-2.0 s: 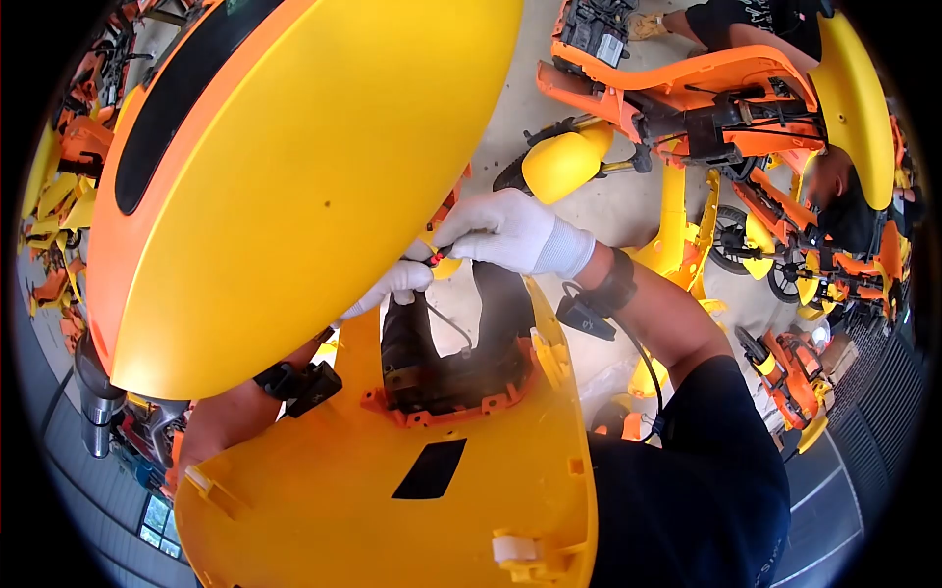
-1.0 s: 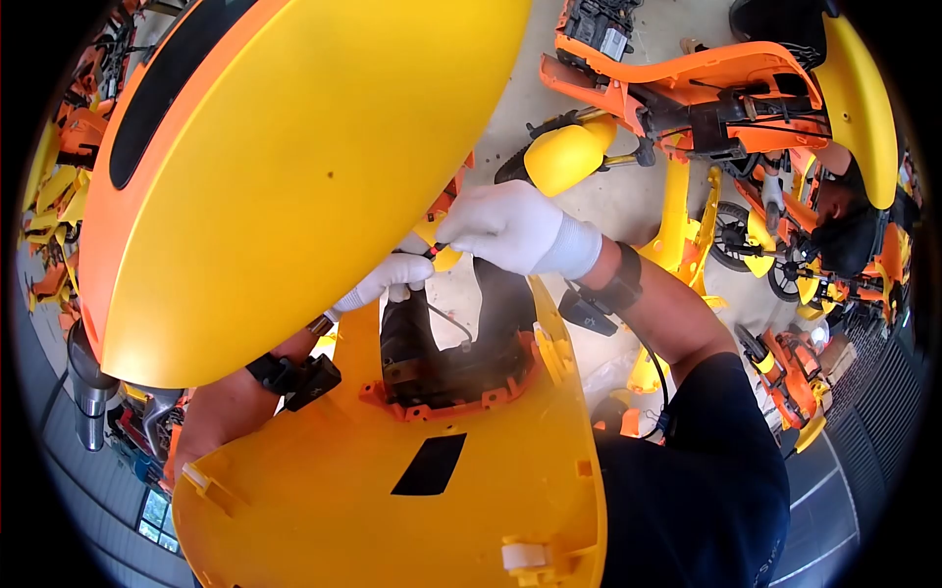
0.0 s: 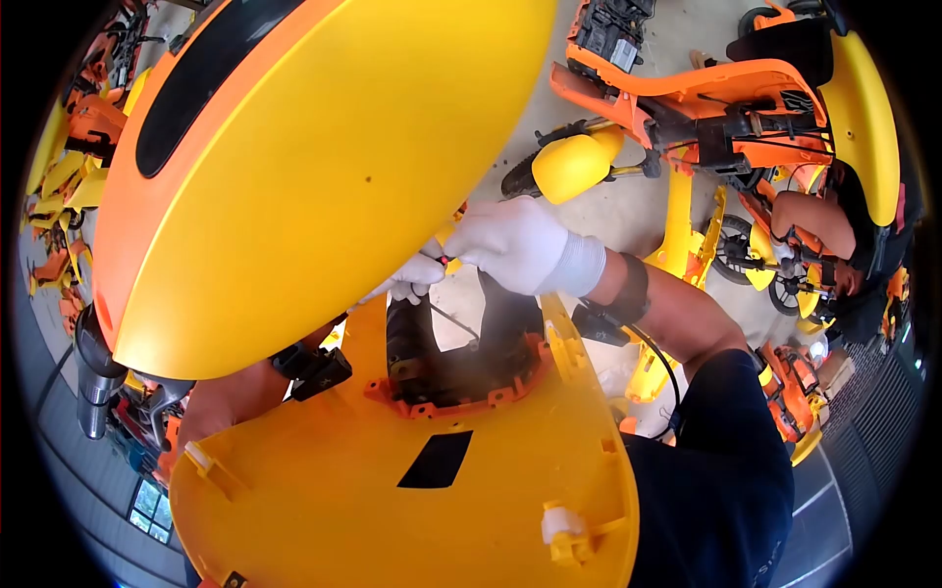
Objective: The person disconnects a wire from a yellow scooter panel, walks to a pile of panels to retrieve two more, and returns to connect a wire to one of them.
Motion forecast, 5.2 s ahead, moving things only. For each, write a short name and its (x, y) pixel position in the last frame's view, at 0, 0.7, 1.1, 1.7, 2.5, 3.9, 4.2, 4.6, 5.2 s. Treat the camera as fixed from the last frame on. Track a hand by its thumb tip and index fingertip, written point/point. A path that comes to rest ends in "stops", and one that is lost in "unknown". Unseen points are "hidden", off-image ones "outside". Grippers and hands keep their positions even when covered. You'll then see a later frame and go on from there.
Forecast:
yellow scooter front panel: (412, 470) (413, 471) (412, 469) (419, 470) (424, 471) (431, 465) (429, 464) (416, 462) (479, 433)
thin panel wire with red connector: (431, 301) (430, 297) (426, 296) (430, 292) (439, 304) (455, 271) (459, 262) (437, 296) hidden
black scooter cable with plug: (447, 257) (454, 250) (461, 243) (458, 240) (461, 255) (465, 256) (469, 245) (472, 237) hidden
left hand: (432, 270)/(422, 280) (441, 269)/(429, 282) (436, 269)/(418, 281) (444, 259)/(430, 276) (453, 281)/(447, 280) (457, 274)/(447, 273) (461, 269)/(448, 259) (459, 280)/(456, 266) (463, 262)/(462, 247)
right hand: (473, 256)/(459, 253) (466, 256)/(446, 241) (476, 228)/(494, 232) (460, 227)/(474, 257) (466, 244)/(473, 270) (469, 247)/(474, 276) (469, 233)/(477, 266) (501, 245)/(503, 224) (470, 245)/(449, 222)

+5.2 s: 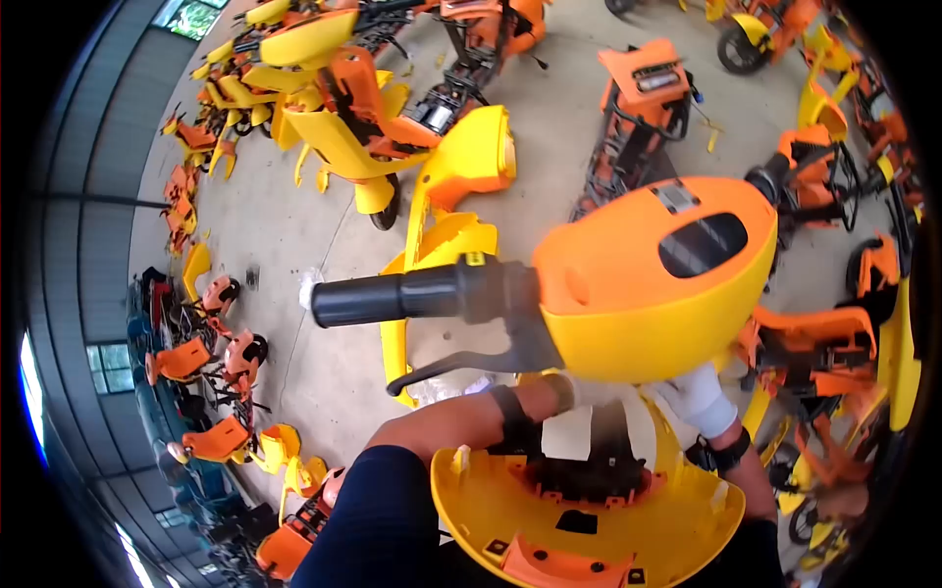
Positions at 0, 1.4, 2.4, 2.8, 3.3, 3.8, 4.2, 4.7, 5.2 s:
yellow scooter front panel: (581, 514) (562, 518) (561, 515) stops
left hand: (634, 394)/(634, 384) (634, 396)/(630, 401) (636, 400)/(631, 402) (632, 404)/(628, 402) (632, 401)/(629, 398) (633, 400)/(628, 401) (632, 395)/(626, 399) (627, 393)/(620, 399) (624, 392)/(616, 396)
right hand: (652, 383)/(647, 364) (655, 379)/(648, 374) (649, 387)/(642, 380) (654, 393)/(646, 385) (653, 390)/(647, 381) (652, 388)/(648, 380) (652, 386)/(649, 379) (652, 388)/(649, 381) (643, 390)/(643, 383)

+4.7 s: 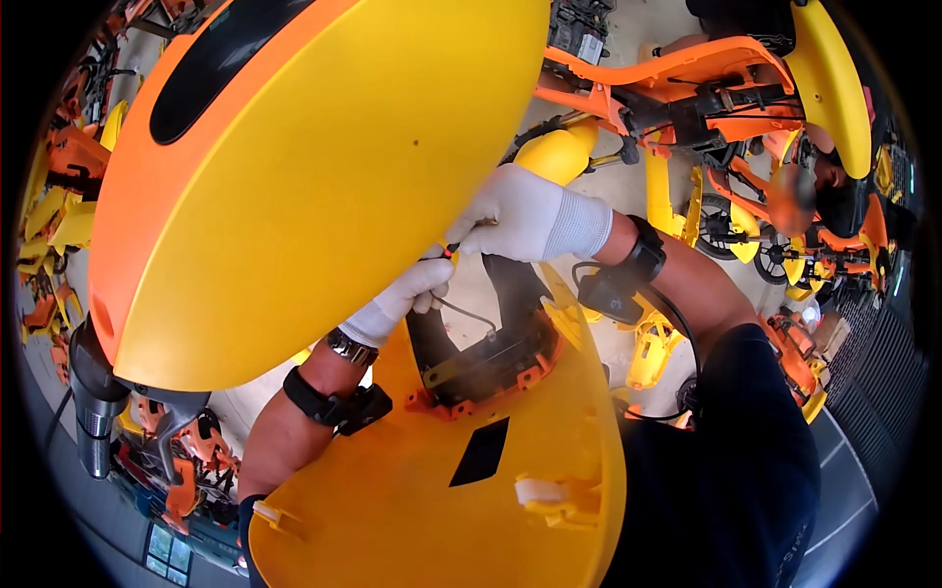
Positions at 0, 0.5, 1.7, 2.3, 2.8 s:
yellow scooter front panel: (453, 460) (452, 459) (446, 459) (446, 461) (423, 464)
left hand: (446, 268)/(443, 279) (441, 269)/(435, 278) (439, 263)/(435, 265) (426, 268)/(428, 261) (409, 277)/(412, 272)
right hand: (473, 246)/(465, 237) (464, 253)/(460, 244) (473, 215)/(452, 160) (456, 226)/(436, 213) (457, 227)/(434, 211)

